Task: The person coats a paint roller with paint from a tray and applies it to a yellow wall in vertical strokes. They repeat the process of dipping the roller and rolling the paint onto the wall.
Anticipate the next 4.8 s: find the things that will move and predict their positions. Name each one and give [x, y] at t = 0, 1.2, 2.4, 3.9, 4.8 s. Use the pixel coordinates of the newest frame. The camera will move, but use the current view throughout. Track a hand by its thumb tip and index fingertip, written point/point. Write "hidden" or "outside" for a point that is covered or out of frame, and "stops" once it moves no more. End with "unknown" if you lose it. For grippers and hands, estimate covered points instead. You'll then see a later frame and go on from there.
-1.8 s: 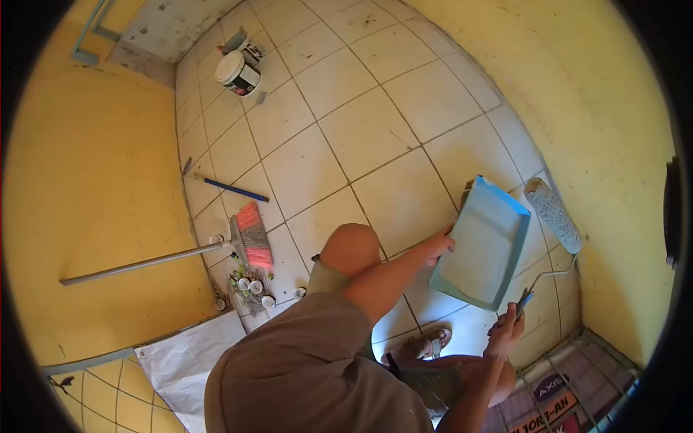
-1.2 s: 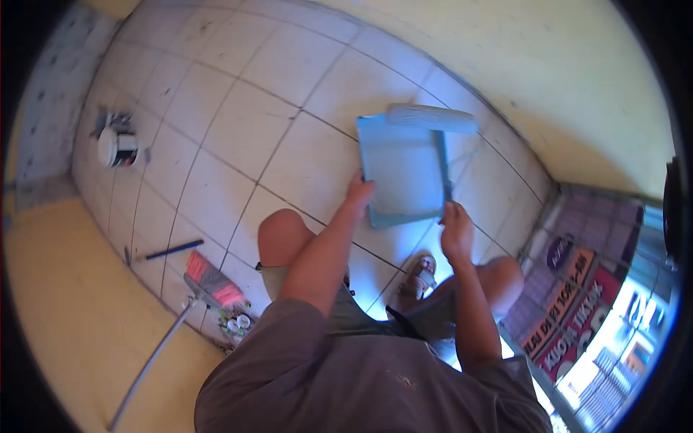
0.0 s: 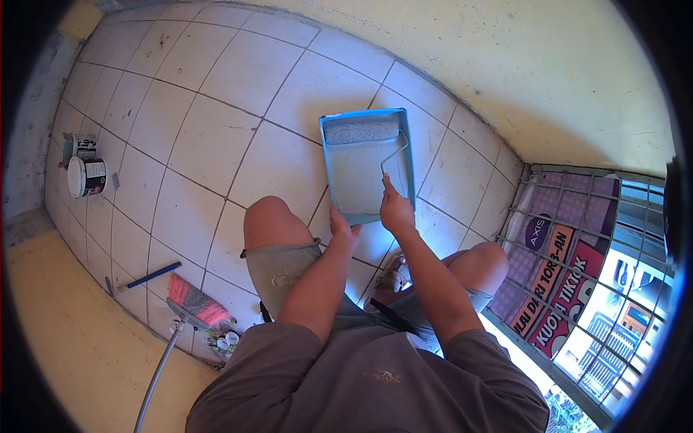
paint roller with blue handle: [362, 132] [366, 142] [364, 144] [366, 157] [369, 171]
right hand: [386, 194]/[386, 176] [388, 207]/[389, 187] [392, 200]/[392, 183] [393, 224]/[394, 203] [398, 236]/[398, 216]

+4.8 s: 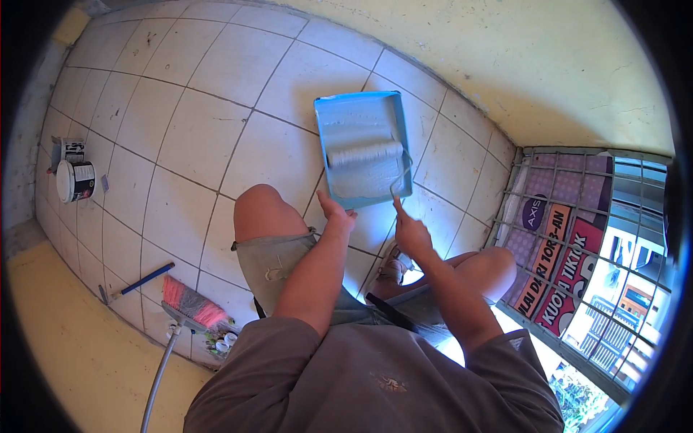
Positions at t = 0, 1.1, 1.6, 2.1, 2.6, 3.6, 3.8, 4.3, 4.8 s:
paint roller with blue handle: [365, 154] [356, 109] [364, 149] [359, 120] [368, 169] [367, 175] [362, 143] [367, 169] [360, 120]
left hand: [317, 188]/[333, 197] [321, 184]/[339, 190] [317, 183]/[337, 194] [319, 182]/[336, 193] [317, 187]/[335, 198] [332, 200]/[335, 197] stops
right hand: [398, 219]/[397, 198] [384, 161]/[385, 144] [395, 215]/[396, 194] [389, 180]/[390, 160] [400, 239]/[401, 216] [395, 239]/[396, 216] [390, 206]/[391, 186] [400, 234]/[401, 215] [391, 177]/[391, 155]

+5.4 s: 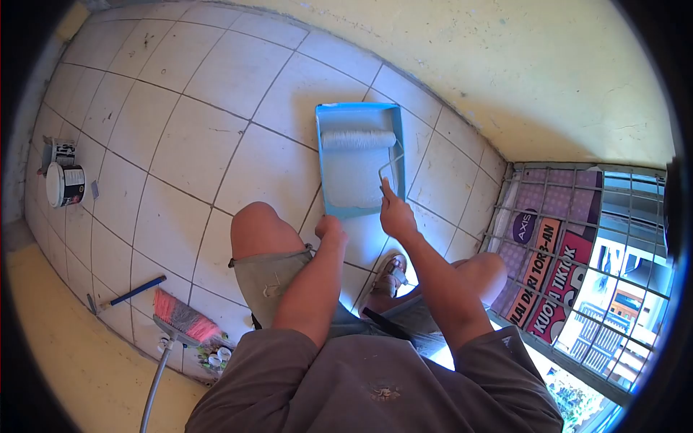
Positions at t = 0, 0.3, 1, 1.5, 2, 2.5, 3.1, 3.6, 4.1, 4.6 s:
paint roller with blue handle: [360, 140] [365, 161] [360, 125] [362, 154] [361, 142] [366, 189] [367, 163] [361, 138] [362, 190] [366, 141]
right hand: [385, 199]/[386, 180] [397, 229]/[398, 209] [386, 183]/[387, 164] [391, 216]/[392, 196] [390, 206]/[390, 185] [396, 251]/[396, 231] [399, 231]/[400, 210] [387, 198]/[388, 178] [390, 251]/[391, 230] [391, 210]/[393, 188]

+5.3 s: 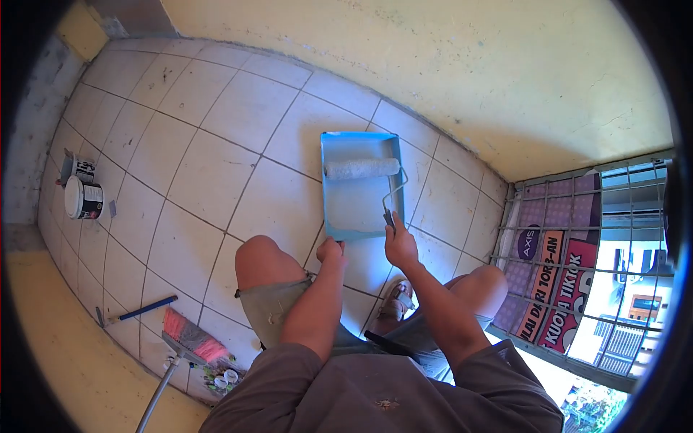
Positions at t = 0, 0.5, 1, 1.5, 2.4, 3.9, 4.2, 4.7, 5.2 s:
paint roller with blue handle: [363, 169] [418, 154] [569, 107] [529, 186] [520, 164] [587, 143] [606, 135] [637, 122] hidden
left hand: [329, 235]/[331, 236] [366, 133]/[366, 128] [352, 209]/[348, 205] [361, 204]/[345, 203] [382, 214]/[355, 213] [385, 216]/[363, 209] [387, 213]/[364, 206] [371, 159]/[359, 151] [357, 152]/[332, 140]
right hand: [387, 227]/[391, 212] [433, 249]/[431, 236] [556, 217]/[554, 207] [522, 237]/[514, 240] [513, 205]/[508, 209] [568, 196]/[564, 192] [584, 189]/[579, 185] [613, 177]/[612, 172] [656, 163]/[655, 158]

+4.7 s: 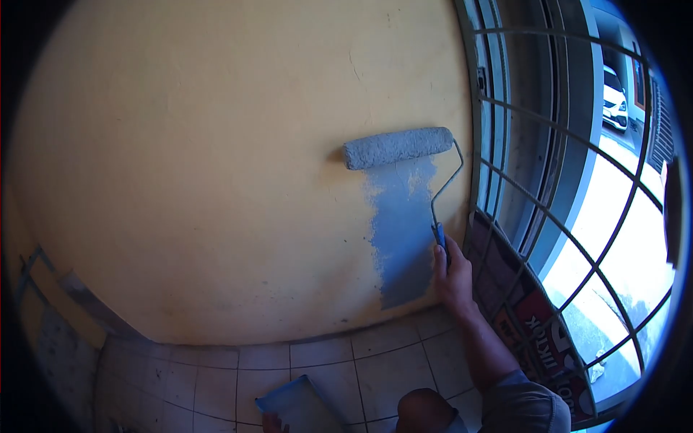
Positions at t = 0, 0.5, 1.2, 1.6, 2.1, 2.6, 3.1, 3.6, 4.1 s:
paint roller with blue handle: [397, 147] [376, 44] outside outside [363, 12] [395, 127] [409, 234] [411, 275] [424, 320]
left hand: [267, 412]/[268, 406] [238, 419]/[234, 413] outside unknown
right hand: [440, 248]/[442, 236] [439, 147]/[442, 138] outside unknown

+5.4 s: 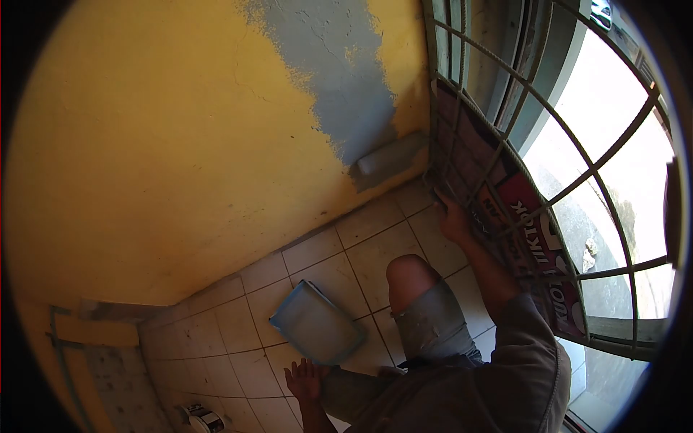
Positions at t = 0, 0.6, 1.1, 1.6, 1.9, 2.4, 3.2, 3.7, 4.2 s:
paint roller with blue handle: [392, 154] [378, 99] [348, 7] outside [360, 27] [378, 86] outside outside outside
left hand: [283, 368]/[294, 362] [282, 368]/[294, 360] [283, 367]/[293, 361] [284, 363]/[294, 363] [282, 362]/[292, 361] [284, 361]/[292, 360] [285, 352]/[293, 351] [288, 357]/[296, 344] [303, 361]/[294, 351]
right hand: [437, 204]/[437, 189] [438, 177]/[437, 153] [431, 114]/[431, 84] [418, 71]/[420, 39] [425, 126]/[427, 100] [430, 167]/[432, 148] [402, 72]/[404, 37] [385, 4]/outside [401, 49]/[401, 12]

